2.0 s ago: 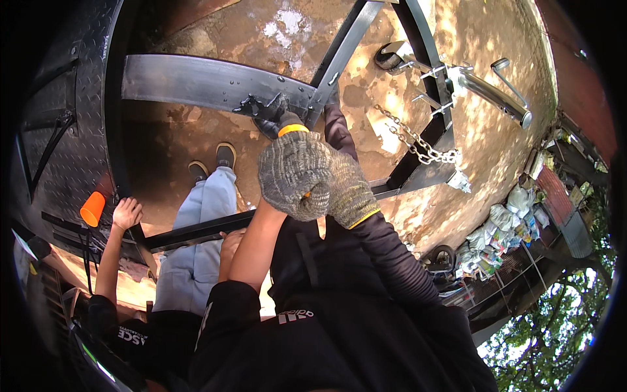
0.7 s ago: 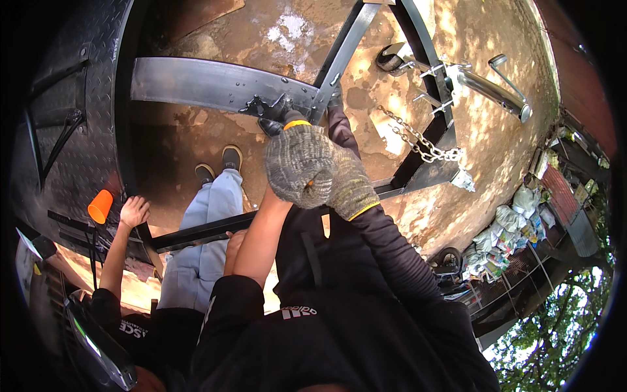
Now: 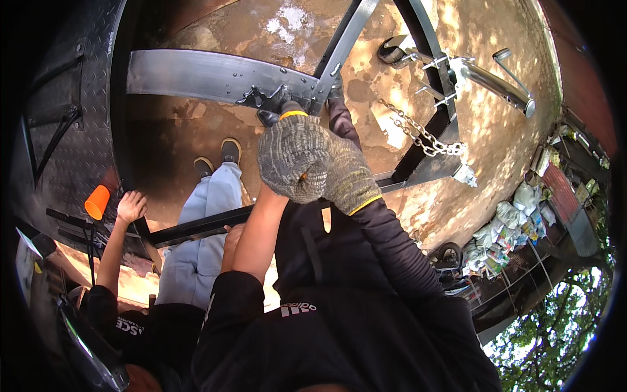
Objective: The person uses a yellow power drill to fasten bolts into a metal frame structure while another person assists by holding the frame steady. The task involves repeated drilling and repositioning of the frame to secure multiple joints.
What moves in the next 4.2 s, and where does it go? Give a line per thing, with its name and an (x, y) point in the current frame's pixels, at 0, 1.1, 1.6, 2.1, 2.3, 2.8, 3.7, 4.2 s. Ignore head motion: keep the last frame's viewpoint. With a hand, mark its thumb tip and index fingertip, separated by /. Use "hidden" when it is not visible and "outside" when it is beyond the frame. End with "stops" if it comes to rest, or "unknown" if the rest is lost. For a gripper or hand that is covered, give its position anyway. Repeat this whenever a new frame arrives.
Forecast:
right hand: (308, 165)/(311, 143) (309, 165)/(314, 144) (305, 164)/(315, 146) (306, 164)/(315, 145) (305, 162)/(315, 141) (309, 159)/(313, 141) (309, 157)/(317, 128) (315, 163)/(317, 136)

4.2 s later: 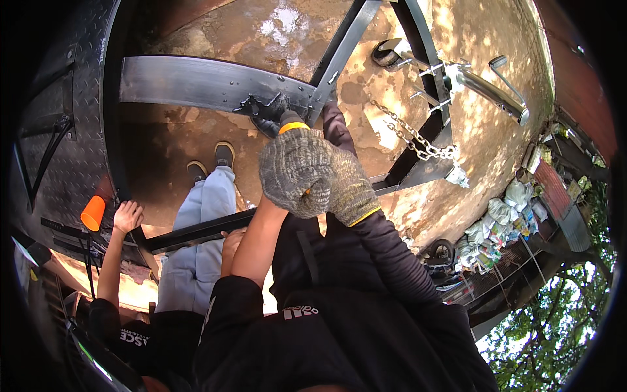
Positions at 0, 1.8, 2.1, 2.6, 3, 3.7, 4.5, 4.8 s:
left hand: (310, 163)/(309, 140) (318, 175)/(327, 147) (319, 170)/(328, 146) (323, 167)/(327, 142) (336, 172)/(341, 147) (327, 172)/(333, 150) (295, 141)/(316, 136) (293, 145)/(319, 140)
right hand: (313, 176)/(315, 149) (320, 201)/(331, 163) (320, 198)/(330, 164) (316, 197)/(326, 164) (316, 196)/(328, 157) (316, 197)/(325, 162) (322, 193)/(328, 162) (310, 195)/(316, 154)

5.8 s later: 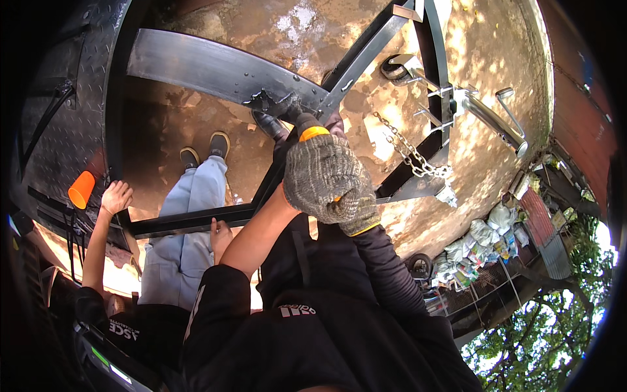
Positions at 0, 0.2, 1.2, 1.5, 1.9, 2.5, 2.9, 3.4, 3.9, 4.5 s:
left hand: (336, 177)/(347, 161) (303, 150)/(330, 147) (309, 158)/(337, 151) (318, 165)/(342, 155) (301, 136)/(325, 146) (300, 150)/(328, 152) (303, 157)/(329, 148) (303, 150)/(331, 142) (330, 175)/(342, 157) (308, 155)/(334, 152)
right hand: (323, 196)/(334, 160) (322, 198)/(335, 167) (319, 200)/(326, 169) (316, 205)/(328, 172) (316, 205)/(324, 171) (313, 207)/(324, 171) (311, 207)/(321, 172) (320, 206)/(324, 173) (321, 202)/(325, 178) (318, 207)/(328, 175)

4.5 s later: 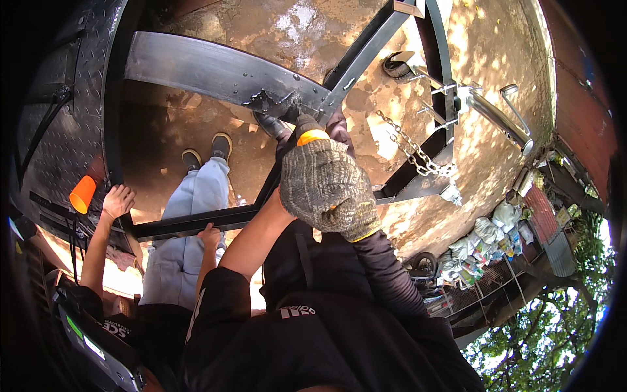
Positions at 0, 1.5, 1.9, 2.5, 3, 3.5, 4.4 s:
left hand: (308, 157)/(335, 153) (311, 146)/(336, 147) (315, 137)/(337, 137) (336, 177)/(352, 154) (331, 175)/(349, 155) (303, 149)/(332, 144) (337, 180)/(354, 159)
right hand: (320, 209)/(331, 176) (321, 204)/(324, 171) (315, 211)/(322, 172) (328, 204)/(334, 169) (327, 205)/(333, 174) (317, 208)/(326, 178) (328, 196)/(336, 168)

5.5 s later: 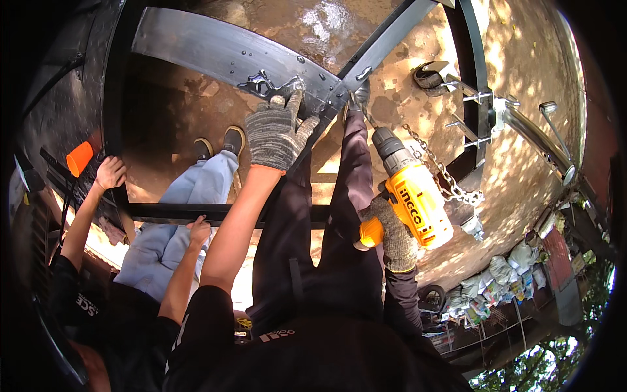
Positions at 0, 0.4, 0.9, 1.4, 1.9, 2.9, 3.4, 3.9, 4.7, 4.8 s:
yellow power drill: (411, 198) (406, 204) (411, 204) (387, 194) (367, 176) (304, 152) (302, 143) (300, 125) (304, 123) (308, 119)
left hand: (310, 120)/(296, 90) (292, 99)/(286, 85) (293, 112)/(288, 86) (268, 102)/(262, 100) (233, 172)/(221, 168) (337, 249)/(349, 210) (282, 159)/(322, 155) (289, 139)/(320, 140) (311, 152)/(341, 153) (313, 150)/(337, 140)
right hand: (378, 216)/(379, 195) (369, 223)/(372, 203) (372, 221)/(371, 206) (351, 213)/(352, 197) (340, 199)/(339, 184) (322, 203)/(327, 170) (320, 202)/(329, 162) (317, 199)/(337, 152) (324, 184)/(341, 141) (313, 197)/(343, 146)

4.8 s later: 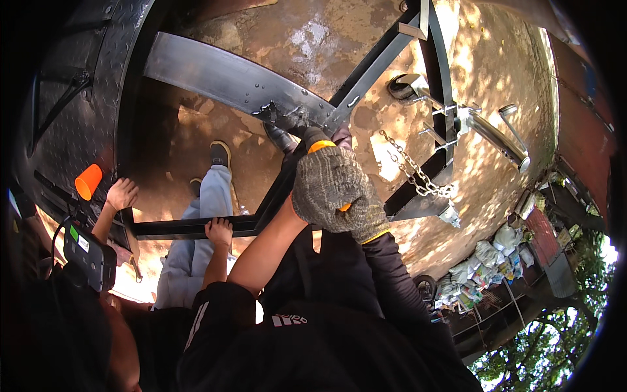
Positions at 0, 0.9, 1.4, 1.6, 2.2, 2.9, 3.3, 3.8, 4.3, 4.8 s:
left hand: (329, 170)/(344, 163) (320, 162)/(339, 163) (316, 163)/(338, 162) (320, 169)/(341, 162) (314, 163)/(339, 160) (311, 164)/(335, 162) (315, 166)/(338, 164) (314, 162)/(336, 157) (311, 158)/(335, 157) (305, 159)/(330, 159)
right hand: (328, 202)/(345, 164) (332, 202)/(338, 171) (340, 200)/(343, 165) (319, 218)/(333, 179) unknown

